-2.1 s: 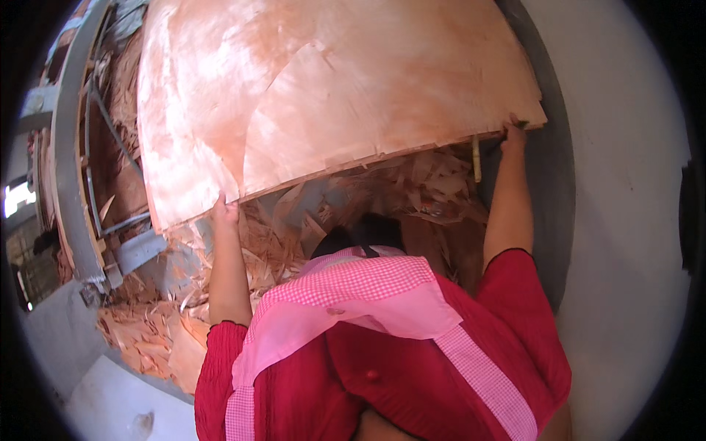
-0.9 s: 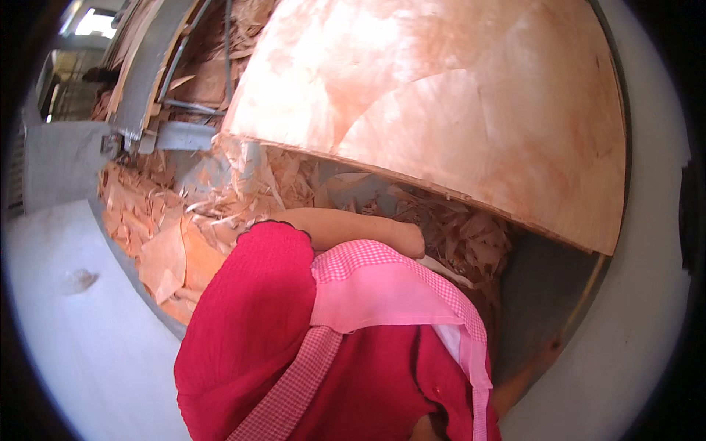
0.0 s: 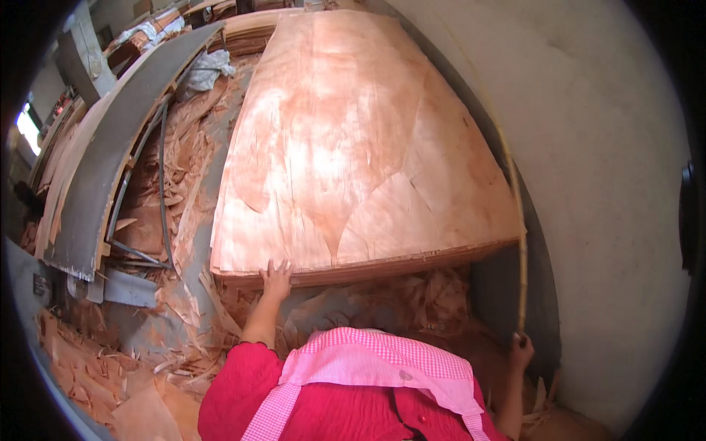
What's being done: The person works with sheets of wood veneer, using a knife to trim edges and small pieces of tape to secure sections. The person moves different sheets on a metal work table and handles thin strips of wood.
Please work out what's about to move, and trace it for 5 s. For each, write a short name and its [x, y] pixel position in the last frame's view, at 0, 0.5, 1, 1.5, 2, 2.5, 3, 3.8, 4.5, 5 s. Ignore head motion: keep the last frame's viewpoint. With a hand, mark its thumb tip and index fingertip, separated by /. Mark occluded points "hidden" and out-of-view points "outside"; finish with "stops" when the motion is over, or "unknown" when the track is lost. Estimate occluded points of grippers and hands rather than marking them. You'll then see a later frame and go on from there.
long bamboo stick: [513, 176] [405, 141] [263, 125] [94, 155] [56, 200] [50, 224] [53, 192] [49, 212] [45, 230] [34, 216]
black knife: [522, 340] [429, 282] [274, 255] [114, 246] [67, 270] [53, 235] [46, 222] [36, 238] [40, 231] [31, 227]
large split veneer sheet: [143, 64] [143, 64] [143, 64] [143, 64] [143, 64] [44, 206] [40, 198] [42, 216] [38, 225] [32, 219]
left hand: [290, 285]/[292, 264] [281, 300]/[282, 279] [175, 367]/[173, 359] [109, 366]/[109, 363] [67, 331]/[67, 327] [44, 271]/[45, 273] [48, 259]/[47, 262] [50, 268]/[51, 263] [39, 254]/[37, 247] [36, 243]/[35, 238]
right hand: [518, 334]/[523, 333] [419, 274]/[417, 280] [266, 246]/[268, 257] [108, 228]/[110, 232] [63, 260]/[65, 263] [53, 238]/[53, 233] [45, 226]/[47, 223] [36, 241]/[37, 238] [40, 233]/[42, 234] [32, 222]/[32, 225]

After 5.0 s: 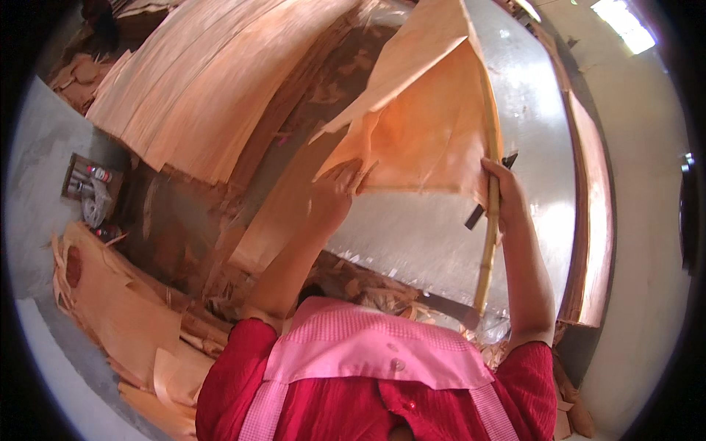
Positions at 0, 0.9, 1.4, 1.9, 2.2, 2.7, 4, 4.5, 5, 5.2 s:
long bamboo stick: [493, 149] [529, 249] [544, 236] [549, 243] [547, 241] [545, 236] [535, 203] stops
black knife: [493, 189] [518, 312] [530, 299] [533, 299] [535, 291] [530, 296] [501, 240] [510, 243] [560, 259] [567, 239]
large split veneer sheet: [419, 110] [465, 179] [472, 174] [478, 167] [485, 165] [472, 185] [482, 196] [512, 193] [545, 214] [562, 218]
left hand: [353, 178]/[357, 162] [469, 336]/[477, 323] [496, 315]/[498, 307] [494, 306]/[499, 301] [496, 304]/[501, 299] [321, 221]/[300, 218] [479, 254]/[478, 244] [479, 258]/[478, 254] [542, 257]/[543, 253] [559, 275]/[558, 268]
right hand: [485, 164]/[482, 173] [511, 310]/[512, 308] [522, 297]/[523, 297] [525, 297]/[526, 298] [527, 287]/[529, 287] [523, 291]/[524, 290] [502, 243]/[500, 235] [509, 249]/[510, 242] [561, 258]/[553, 255] [565, 243]/[563, 242]

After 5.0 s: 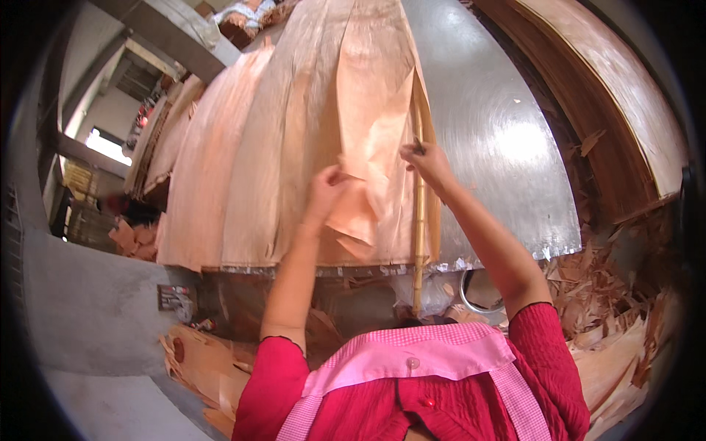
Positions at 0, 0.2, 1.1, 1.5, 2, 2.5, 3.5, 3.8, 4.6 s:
black knife: [417, 150] [422, 116] [574, 150] [576, 178] [573, 184] [570, 190] [469, 321] [466, 328] [513, 324]
large split veneer sheet: [331, 138] [355, 118] [404, 107] [408, 109] [417, 124] [414, 150] [419, 175] stops
white tape strip: hidden hidden hidden hidden hidden hidden hidden [444, 310] [554, 316]
left hand: [347, 179]/[348, 174] [421, 170]/[423, 161] [392, 217]/[380, 200] [392, 215]/[380, 198] [483, 148]/[500, 154] [459, 155]/[441, 142] [409, 296]/[406, 295] [438, 360]/[437, 348] [497, 324]/[495, 323]
right hand: [400, 151]/[404, 155] [417, 124]/[427, 125] [562, 151]/[560, 148] [566, 184]/[567, 185] [587, 98]/[573, 93] [560, 194]/[559, 195] [460, 303]/[458, 301] [453, 325]/[450, 328] [519, 323]/[517, 317]

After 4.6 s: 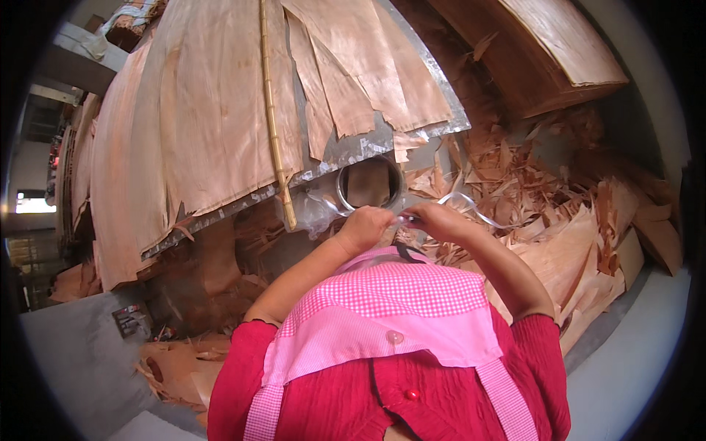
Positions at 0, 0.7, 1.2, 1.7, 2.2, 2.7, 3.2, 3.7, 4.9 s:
black knife: [410, 218] [419, 193] [412, 194] [411, 197] [533, 100] [504, 16] outside [304, 23] [301, 61]
white tape strip: [458, 201] [333, 268] [257, 303] [390, 210] [500, 128] [498, 50] outside [302, 27] [299, 65]
left hand: [389, 221]/[388, 221] [360, 191]/[356, 191] [166, 342]/[165, 341] [388, 207]/[380, 204] [383, 195]/[351, 186] [334, 162]/[328, 167] [311, 52]/[305, 54] [323, 56]/[309, 59] [338, 66]/[318, 82]
right hand: [417, 216]/[415, 211] [389, 206]/[379, 189] [382, 210]/[373, 194] [402, 211]/[392, 208] [525, 102]/[521, 103] [495, 19]/[493, 20] outside [309, 23]/[305, 25] [309, 61]/[300, 61]

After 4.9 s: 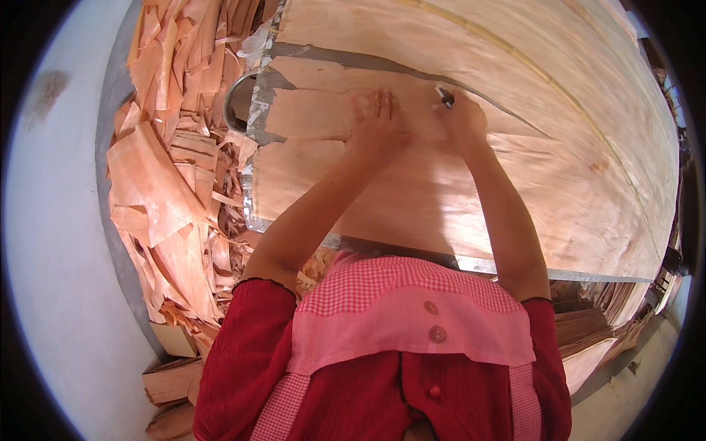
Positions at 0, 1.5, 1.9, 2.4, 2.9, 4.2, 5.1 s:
black knife: [446, 98] [456, 140] [474, 149] [447, 116] [514, 162] [446, 145] [440, 137]
large split veneer sheet: [469, 121] [489, 116] [496, 116] [487, 106] [516, 121] [472, 100] [481, 105]
white tape strip: [440, 93] [442, 174] [472, 200] [450, 173] [493, 202] [443, 184] [434, 180]
left hand: [409, 136]/[394, 99] [390, 121]/[387, 85] [411, 84]/[417, 62] [414, 85]/[424, 72] [460, 101]/[467, 84] [367, 78]/[364, 73] [373, 67]/[376, 61]
right hand: [437, 106]/[450, 98] [450, 117]/[444, 117] [468, 121]/[462, 122] [430, 88]/[431, 98] [503, 135]/[498, 139] [431, 120]/[427, 124] [420, 111]/[419, 117]

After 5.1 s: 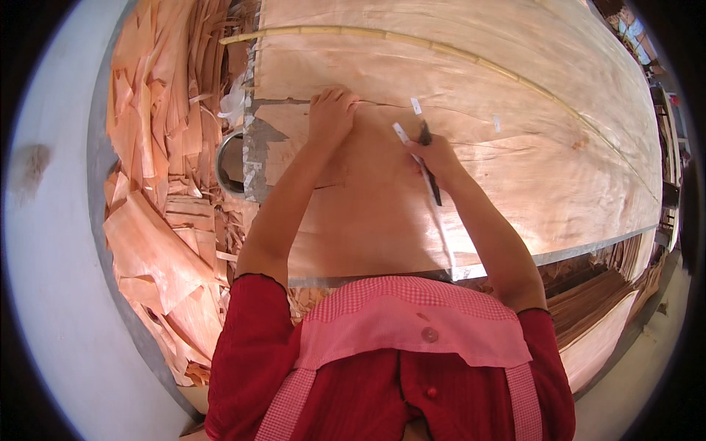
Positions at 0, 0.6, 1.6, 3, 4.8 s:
black knife: [430, 162] [390, 130] [347, 113] [465, 193] [270, 301]
large split veneer sheet: [458, 116] [481, 83] stops
white tape strip: [432, 204] [399, 187] [381, 205] [457, 223] [279, 317]
left hand: [354, 107]/[356, 100] [351, 108]/[363, 92] [347, 111]/[355, 101] [381, 216]/[383, 193] [87, 325]/[82, 314]
right hand: [407, 141]/[407, 147] [371, 106]/[370, 117] [358, 114]/[358, 118] [449, 178]/[444, 177] [257, 293]/[262, 293]

